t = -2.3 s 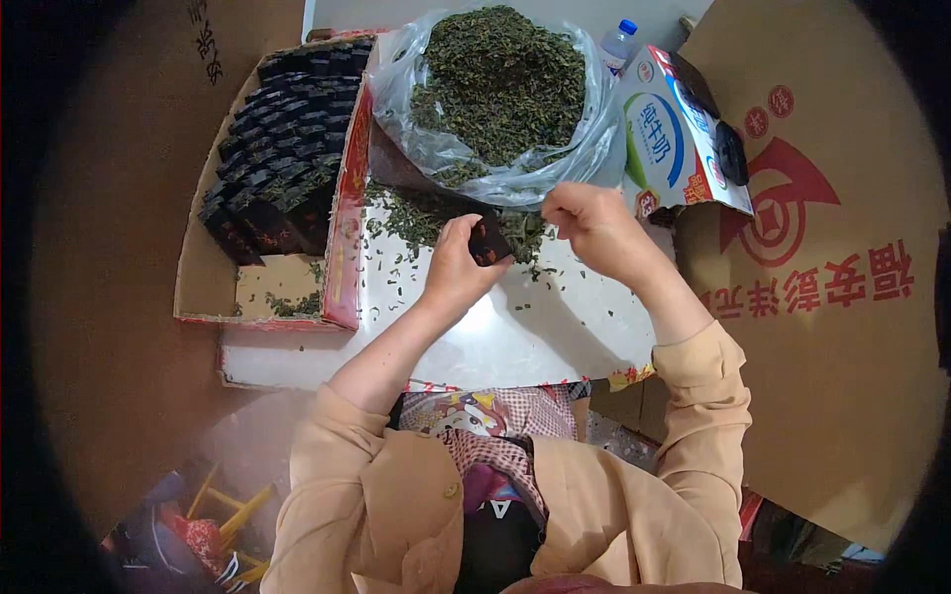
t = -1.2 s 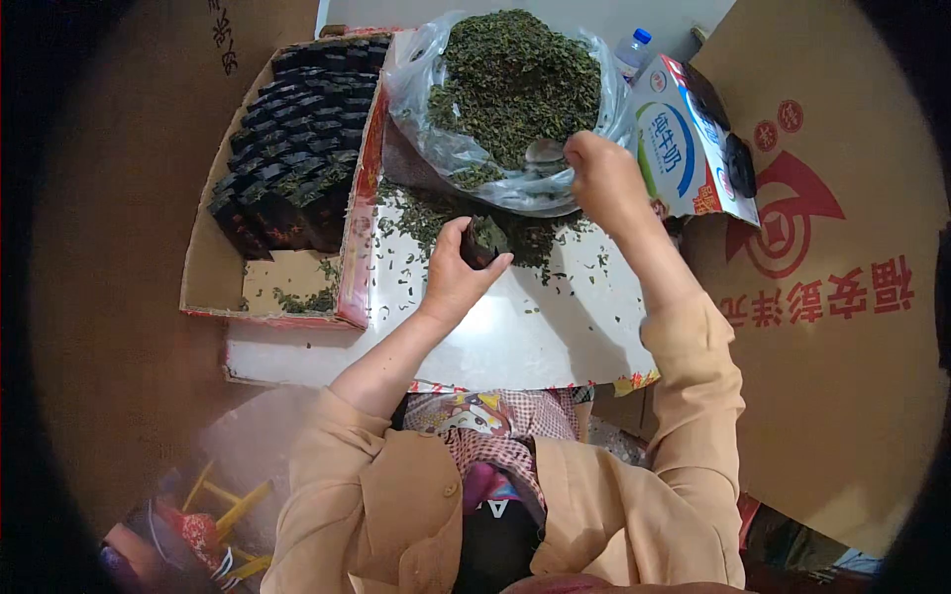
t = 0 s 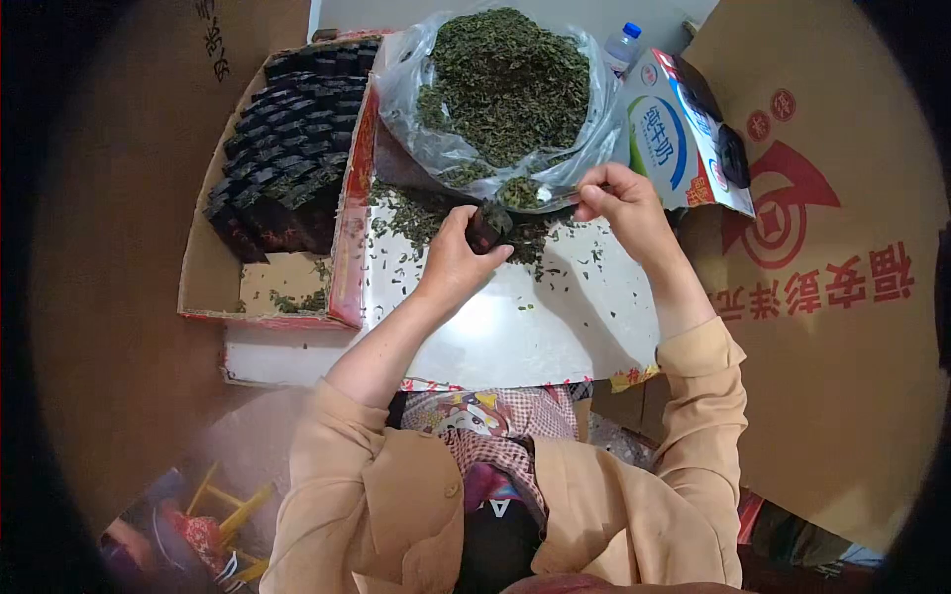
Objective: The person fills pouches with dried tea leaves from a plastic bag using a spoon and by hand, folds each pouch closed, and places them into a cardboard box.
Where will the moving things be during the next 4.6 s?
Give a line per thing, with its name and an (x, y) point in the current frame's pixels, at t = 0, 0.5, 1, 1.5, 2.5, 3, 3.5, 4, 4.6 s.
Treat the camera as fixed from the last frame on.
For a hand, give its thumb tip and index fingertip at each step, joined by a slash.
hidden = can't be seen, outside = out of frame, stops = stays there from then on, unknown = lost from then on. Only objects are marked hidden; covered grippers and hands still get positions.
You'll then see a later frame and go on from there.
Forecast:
metal spoon: (538, 196) (528, 212) (508, 229) (523, 248) (544, 274) (549, 276) stops
black tea pouch: (487, 229) (491, 232) (490, 233) (485, 241) (297, 220) (264, 235) (267, 223) (265, 231) (254, 220)
left hand: (509, 251)/(479, 216) (512, 252)/(488, 223) (508, 254)/(479, 219) (507, 264)/(477, 222) (351, 253)/(296, 188) (287, 246)/(252, 226) (288, 233)/(258, 221) (272, 247)/(251, 215) (345, 307)/(342, 261)
right hand: (583, 188)/(579, 188) (575, 217)/(561, 214) (548, 245)/(527, 240) (537, 260)/(522, 254) (576, 277)/(573, 277) (581, 280)/(577, 282) (578, 285)/(574, 284) (583, 296)/(586, 278) (618, 296)/(619, 282)

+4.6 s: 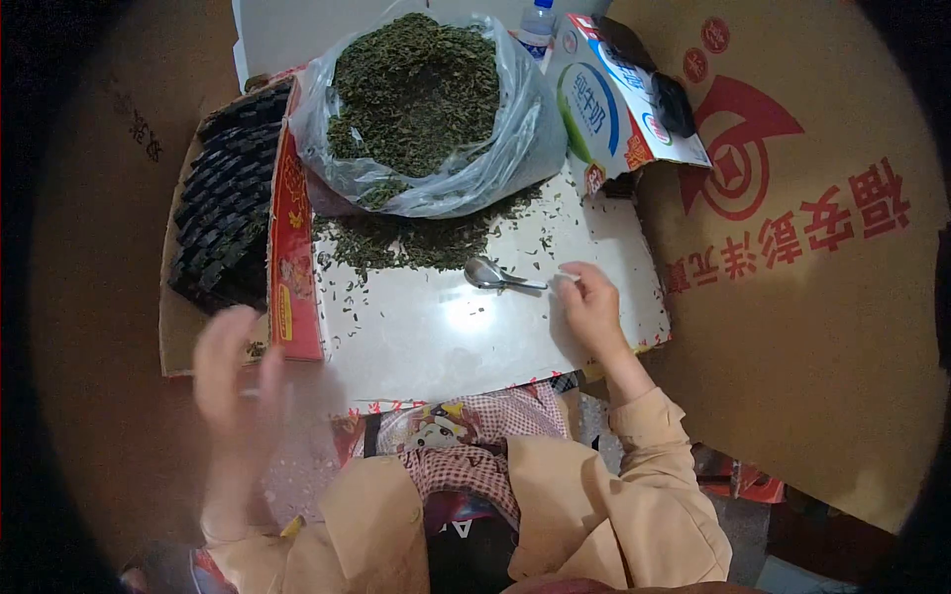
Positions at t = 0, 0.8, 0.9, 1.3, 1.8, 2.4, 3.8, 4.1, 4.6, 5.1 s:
stack of flat black pouches: hidden hidden hidden hidden hidden hidden hidden (634, 182) (637, 267) (571, 235)
left hand: (269, 352)/(251, 314) (439, 413)/(438, 394) (443, 411)/(441, 393) (444, 412)/(441, 388) (445, 408)/(445, 382) (449, 409)/(449, 384) (452, 414)/(454, 393) (448, 414)/(456, 393) (437, 419)/(442, 396) (434, 423)/(437, 400)
right hand: (569, 282)/(568, 267) (641, 133)/(633, 116) unknown

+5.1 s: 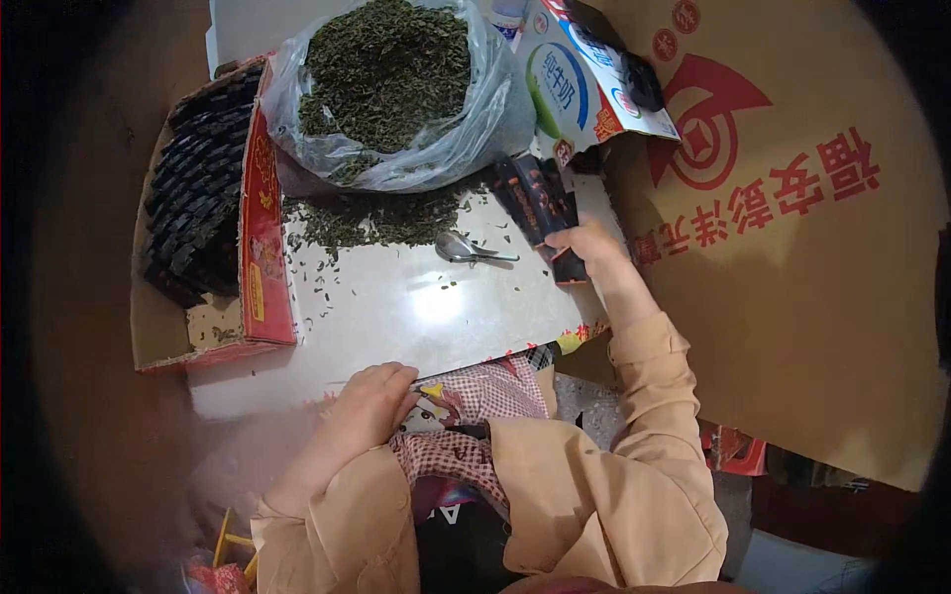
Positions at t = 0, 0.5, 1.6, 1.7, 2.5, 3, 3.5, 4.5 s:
stack of flat black pouches: (541, 208) (518, 209) (500, 211) stops
black tea pouch: hidden hidden (446, 227) (424, 235) (387, 263) (385, 270) (384, 274) hidden
left hand: (412, 399)/(414, 375) (413, 392)/(415, 368) (454, 288)/(416, 237) (458, 272)/(409, 221) (409, 280)/(371, 244) (407, 293)/(369, 251) (403, 296)/(369, 254) unknown
right hand: (549, 239)/(548, 229) (560, 214)/(571, 202) (477, 257)/(487, 257) (459, 272)/(464, 273) (491, 274)/(489, 245) (494, 280)/(490, 260) (451, 289)/(441, 262) (407, 134)/(407, 132)

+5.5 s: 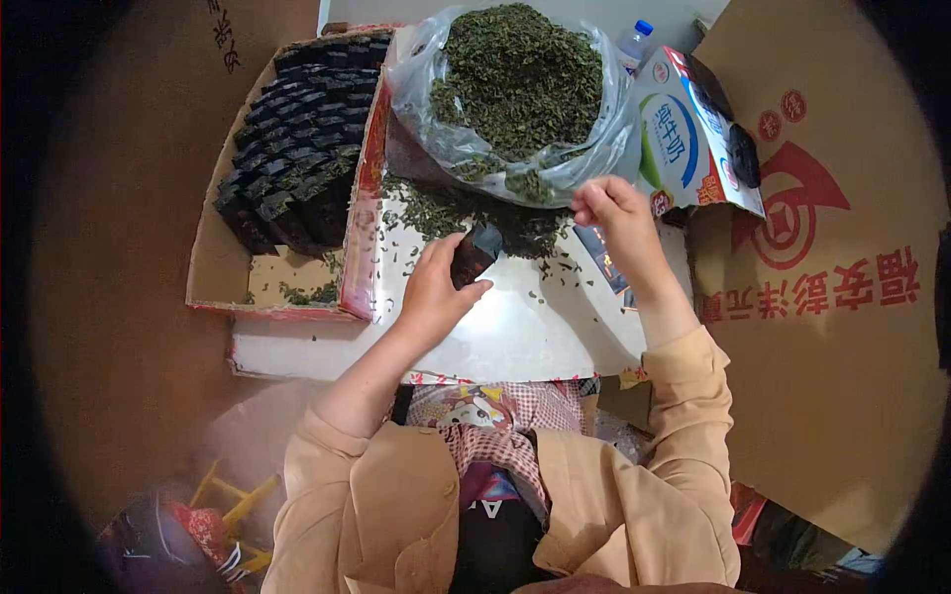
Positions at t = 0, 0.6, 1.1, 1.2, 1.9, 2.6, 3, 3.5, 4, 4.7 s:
metal spoon: (544, 193) (546, 241) (547, 193) (547, 181) (546, 128) (497, 139) (525, 142) (545, 218) (543, 241) (539, 241)
black tea pouch: (475, 254) (491, 259) (509, 264) (507, 265) (483, 262) (483, 267) (481, 256) (486, 244) (505, 255) (503, 257)
left hand: (484, 285)/(458, 236) (487, 284)/(470, 235) (506, 292)/(488, 244) (505, 292)/(487, 244) (491, 290)/(463, 243) (490, 294)/(463, 248) (493, 286)/(462, 241) (495, 275)/(467, 230) (499, 282)/(483, 235) (498, 285)/(482, 238)
right hand: (587, 186)/(577, 195) (575, 229)/(575, 239) (562, 239)/(555, 236) (561, 247)/(552, 246) (572, 146)/(564, 136) (519, 124)/(511, 126) (557, 135)/(547, 136) (590, 207)/(582, 213) (571, 226)/(568, 228) (577, 264)/(576, 261)

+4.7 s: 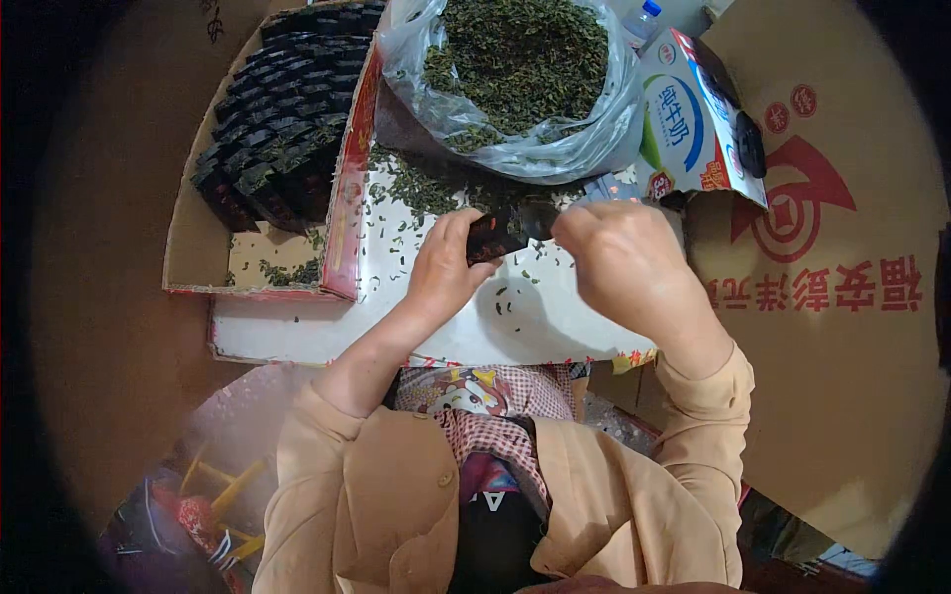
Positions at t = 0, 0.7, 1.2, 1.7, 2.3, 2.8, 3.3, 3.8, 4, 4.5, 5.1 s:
metal spoon: (541, 220) (432, 246) (469, 191) (484, 196) (551, 214) (540, 234) (522, 234) (504, 233) (515, 227) (528, 219) (534, 238)
black tea pouch: (498, 235) (446, 276) (446, 273) (441, 253) (471, 233) (502, 240) (495, 242) (491, 245) (490, 246) (481, 247) (479, 244)
left hand: (491, 264)/(475, 214) (461, 303)/(426, 256) (459, 301)/(423, 252) (450, 282)/(417, 237) (476, 260)/(447, 215) (494, 263)/(477, 218) (503, 264)/(478, 220) (502, 266)/(483, 219) (502, 266)/(480, 219) (499, 268)/(468, 216) (501, 267)/(464, 215)
right hand: (582, 246)/(581, 243) (480, 235)/(474, 244) (492, 184)/(485, 186) (507, 197)/(502, 193) (591, 203)/(582, 203) (548, 211)/(542, 208) (524, 197)/(516, 196) (519, 198)/(511, 196) (517, 188)/(523, 189) (567, 176)/(574, 198) (604, 229)/(595, 237)

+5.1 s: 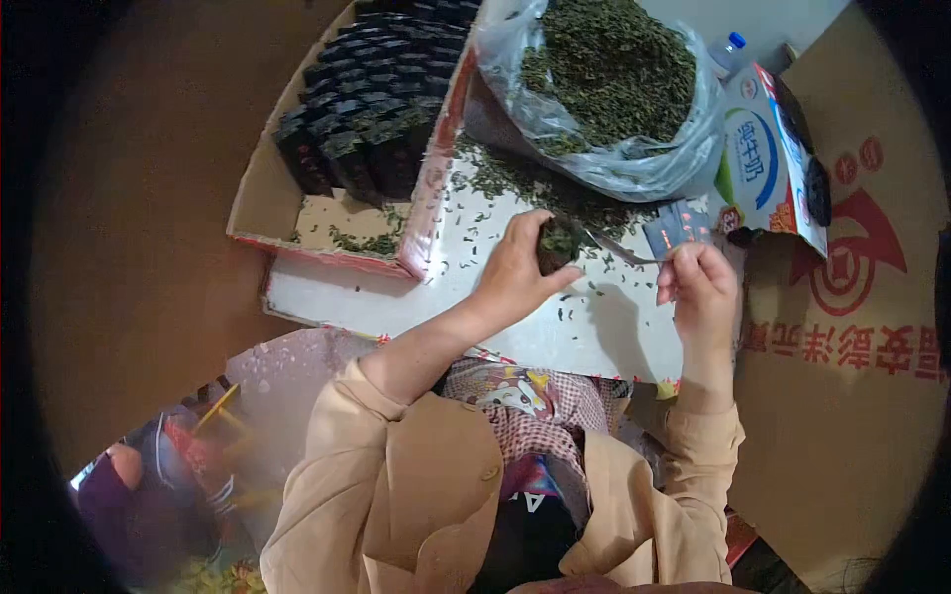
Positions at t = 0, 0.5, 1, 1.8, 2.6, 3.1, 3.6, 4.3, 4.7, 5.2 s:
metal spoon: (617, 249) (601, 284) (617, 296) (622, 299) (643, 297) (643, 289) (643, 289) (643, 289) (616, 283) (632, 275)
black tea pouch: (557, 247) (572, 254) (265, 132) (314, 155) (334, 171) stops
black tea pouch: hidden hidden hidden hidden hidden hidden (672, 247) (578, 258) (560, 252) (552, 253)
left hand: (573, 273)/(545, 216) (575, 284)/(559, 225) (310, 152)/(258, 107) (329, 171)/(289, 135) (489, 277)/(499, 236) outside/(707, 559) (594, 492)/(647, 465) (610, 293)/(582, 240) (570, 278)/(555, 215) (545, 273)/(550, 211)
right hand: (678, 253)/(669, 259) (630, 288)/(621, 286) (648, 306)/(640, 302) (650, 313)/(641, 310) (632, 318)/(627, 315) (651, 307)/(653, 303) (681, 271)/(701, 257) (598, 305)/(598, 296) (620, 324)/(632, 294) (654, 300)/(645, 297)

